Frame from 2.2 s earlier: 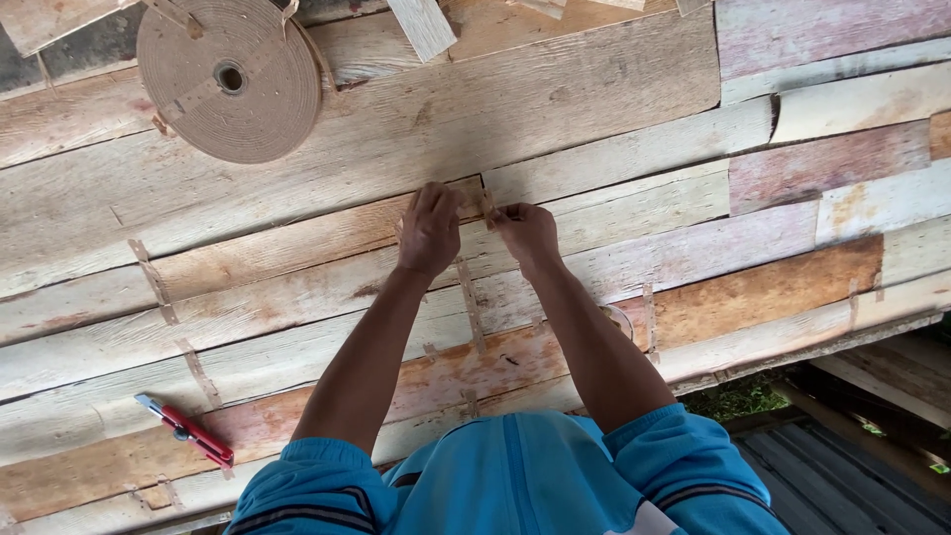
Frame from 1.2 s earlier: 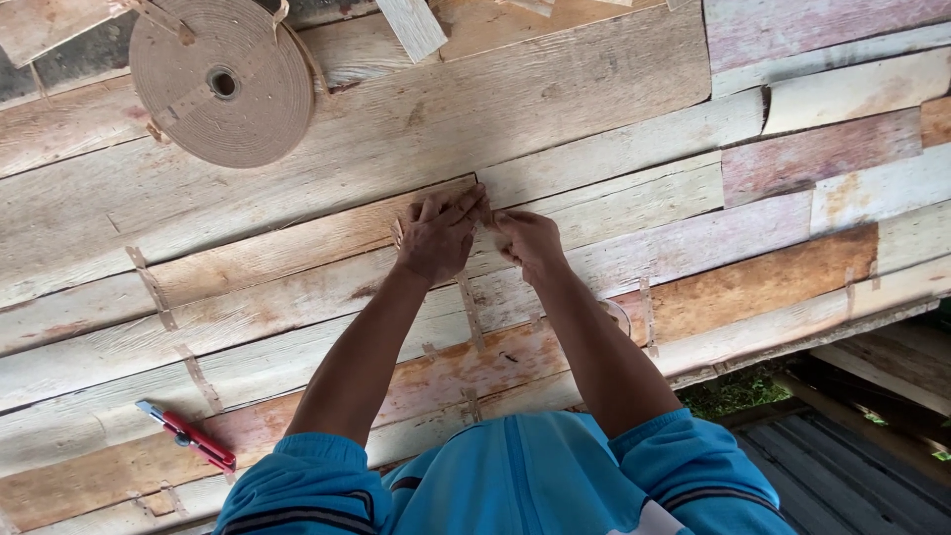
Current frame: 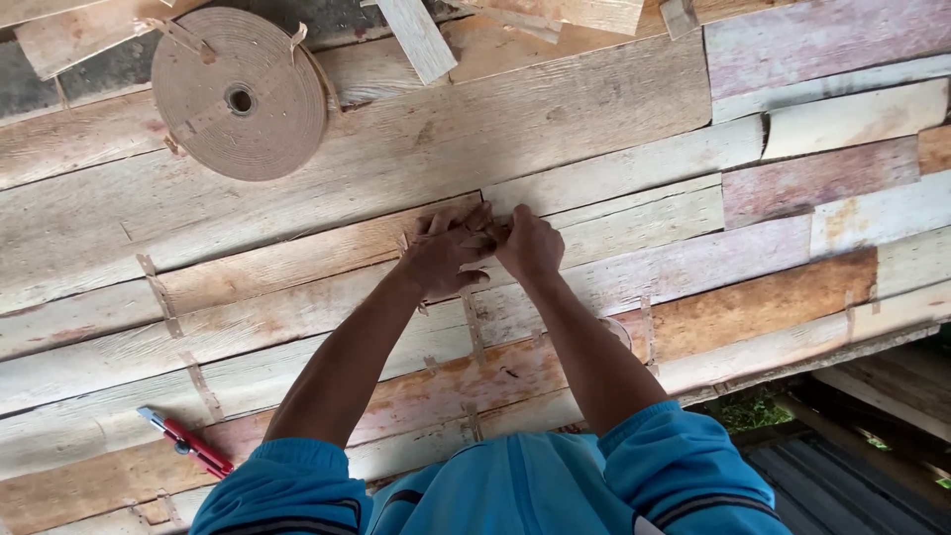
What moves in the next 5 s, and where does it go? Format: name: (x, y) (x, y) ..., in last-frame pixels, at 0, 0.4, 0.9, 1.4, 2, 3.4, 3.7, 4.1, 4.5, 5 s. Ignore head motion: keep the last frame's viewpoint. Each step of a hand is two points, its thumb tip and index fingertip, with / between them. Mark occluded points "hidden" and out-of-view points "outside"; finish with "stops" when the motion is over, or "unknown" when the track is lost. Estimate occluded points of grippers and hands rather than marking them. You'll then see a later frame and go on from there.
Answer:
left hand: (490, 282)/(500, 251) (497, 277)/(502, 251) (504, 273)/(506, 248) (420, 219)/(428, 203) (419, 268)/(409, 234) (436, 323)/(413, 278) (440, 370)/(424, 326) (429, 393)/(410, 353) (425, 433)/(395, 396) (392, 389)/(379, 364)
right hand: (498, 230)/(513, 232) (492, 221)/(510, 233) (496, 236)/(515, 227) (493, 239)/(510, 229) (493, 242)/(509, 229) (480, 383)/(484, 373) (475, 387)/(474, 371) (480, 379)/(481, 365) (471, 401)/(479, 369) (455, 365)/(463, 343)

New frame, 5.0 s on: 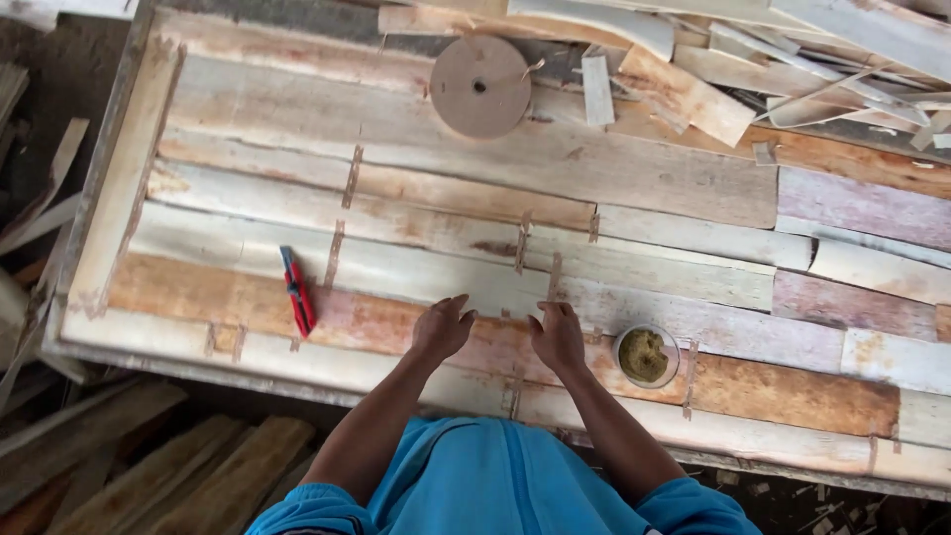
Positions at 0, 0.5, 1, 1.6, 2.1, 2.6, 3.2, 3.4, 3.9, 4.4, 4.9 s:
roll of brown paper tape: (480, 86) (480, 86) (476, 83) (456, 87) (472, 131) (472, 131) (472, 131) (481, 133) (484, 132) (487, 135) (488, 117)
long strip of brown tape: hidden hidden hidden (501, 160) (490, 251) (511, 254) (548, 238) (553, 233) (539, 229) (548, 237) (523, 223)
left hand: (474, 313)/(467, 296) (469, 154)/(463, 167) (464, 124)/(470, 133) (472, 154)/(479, 156) (494, 232)/(492, 236) (526, 249)/(525, 254) (526, 162)/(530, 162) (535, 135)/(545, 127) (555, 160)/(554, 161) (545, 155)/(544, 155) (513, 188)/(526, 175)
right hand: (531, 315)/(540, 306) (519, 163)/(535, 157) (531, 110)/(533, 110) (500, 216)/(500, 219) (493, 309)/(496, 307) (539, 201)/(549, 201) (553, 166)/(554, 171) (555, 167)/(555, 172) (557, 165)/(555, 169) (573, 176)/(571, 179) (538, 177)/(531, 176)

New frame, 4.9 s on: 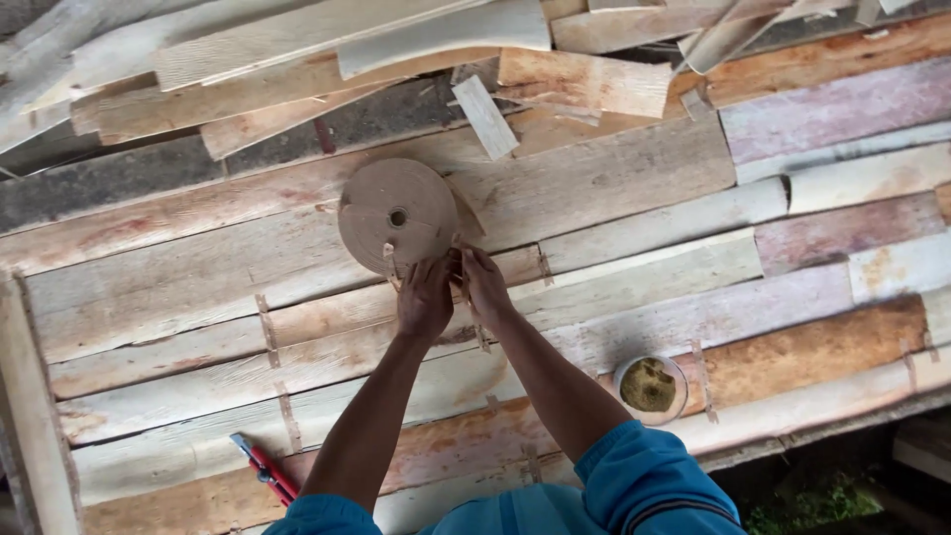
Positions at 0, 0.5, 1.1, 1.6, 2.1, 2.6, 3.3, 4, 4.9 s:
long strip of brown tape: (473, 305) (494, 346) (519, 376) (609, 402) (677, 428) (668, 418) (647, 382) (551, 302) (557, 309)
left hand: (446, 275)/(453, 256) (441, 266)/(440, 261) (519, 372)/(515, 366) (594, 389)/(590, 372) (666, 435)/(675, 396) (648, 457)/(665, 404) (593, 390)/(581, 341) (526, 291)/(517, 248) (539, 274)/(546, 249)
right hand: (467, 247)/(460, 241) (456, 265)/(462, 251) (523, 390)/(521, 369) (616, 426)/(618, 405) (678, 437)/(664, 443) (678, 435)/(665, 443) (654, 393)/(643, 409) (552, 287)/(548, 298) (554, 284)/(547, 298)

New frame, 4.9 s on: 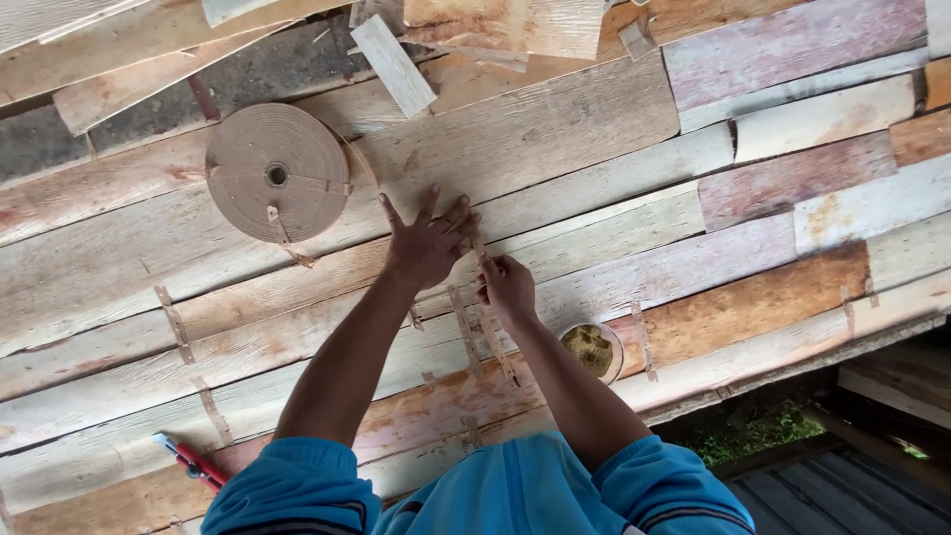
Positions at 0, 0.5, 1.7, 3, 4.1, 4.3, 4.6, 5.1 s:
long strip of brown tape: (487, 282) (506, 273) (461, 285) (585, 374) (402, 285) (379, 274) (381, 291) (388, 298)
left hand: (466, 246)/(474, 217) (482, 268)/(476, 219) (379, 280)/(376, 242) (569, 435)/(592, 373) (368, 275)/(356, 243) (367, 276)/(357, 242) (368, 283)/(352, 236) (359, 286)/(372, 236)
right hand: (483, 256)/(478, 270) (502, 253)/(505, 266) (453, 270)/(453, 283) (586, 377)/(576, 380) (397, 275)/(393, 281) (373, 260)/(370, 266) (361, 260)/(370, 263) (360, 255)/(369, 264)

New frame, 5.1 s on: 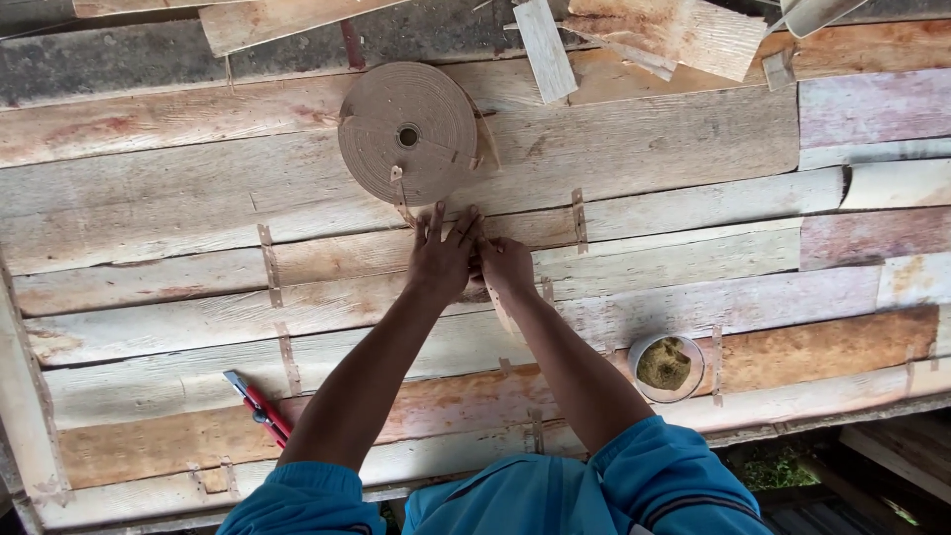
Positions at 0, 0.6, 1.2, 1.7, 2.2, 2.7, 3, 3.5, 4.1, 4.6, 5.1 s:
long strip of brown tape: (489, 282) (523, 303) (495, 182) (501, 180) (558, 249) (589, 345) (560, 387) (629, 400) (703, 396) (784, 398) (801, 372)
left hand: (459, 265)/(482, 218) (465, 255)/(480, 217) (470, 257)/(484, 228) (471, 263)/(488, 234) (398, 218)/(386, 201) (411, 217)/(380, 194) (548, 307)/(537, 279) (626, 364)/(624, 359) (687, 378)/(666, 356) (788, 401)/(756, 367) (801, 361)/(772, 342)
right hand: (476, 235)/(475, 245) (501, 257)/(496, 266) (463, 214)/(500, 182) (466, 211)/(505, 185) (552, 233)/(561, 225) (598, 335)/(604, 319) (588, 368)/(613, 333) (634, 411)/(644, 385) (719, 430)/(716, 425) (791, 420)/(781, 421) (811, 388)/(809, 386)

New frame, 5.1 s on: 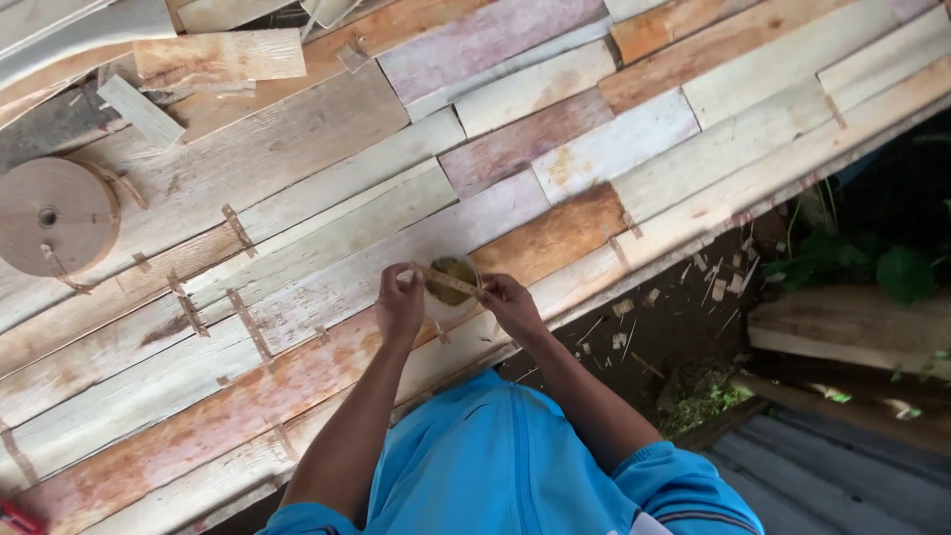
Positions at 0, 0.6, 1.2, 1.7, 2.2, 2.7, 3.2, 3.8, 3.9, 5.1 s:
long strip of brown tape: (450, 282) (493, 197) (478, 178) (507, 172) (556, 153) (555, 143) (556, 142) (552, 140) (554, 141) (641, 166)
left hand: (418, 271)/(408, 266) (422, 193)/(401, 163) (443, 198)/(425, 163) (459, 193)/(434, 153) (464, 191)/(445, 152) (464, 189)/(446, 149) (466, 193)/(446, 150) (467, 190)/(441, 146) (468, 189)/(442, 147) (553, 207)/(545, 166)
right hand: (476, 294)/(480, 293) (506, 206)/(505, 212) (486, 184)/(483, 193) (512, 173)/(511, 181) (563, 146)/(563, 154) (561, 139)/(561, 146) (561, 137)/(562, 145) (558, 139)/(556, 147) (559, 140)/(557, 147) (653, 174)/(647, 180)

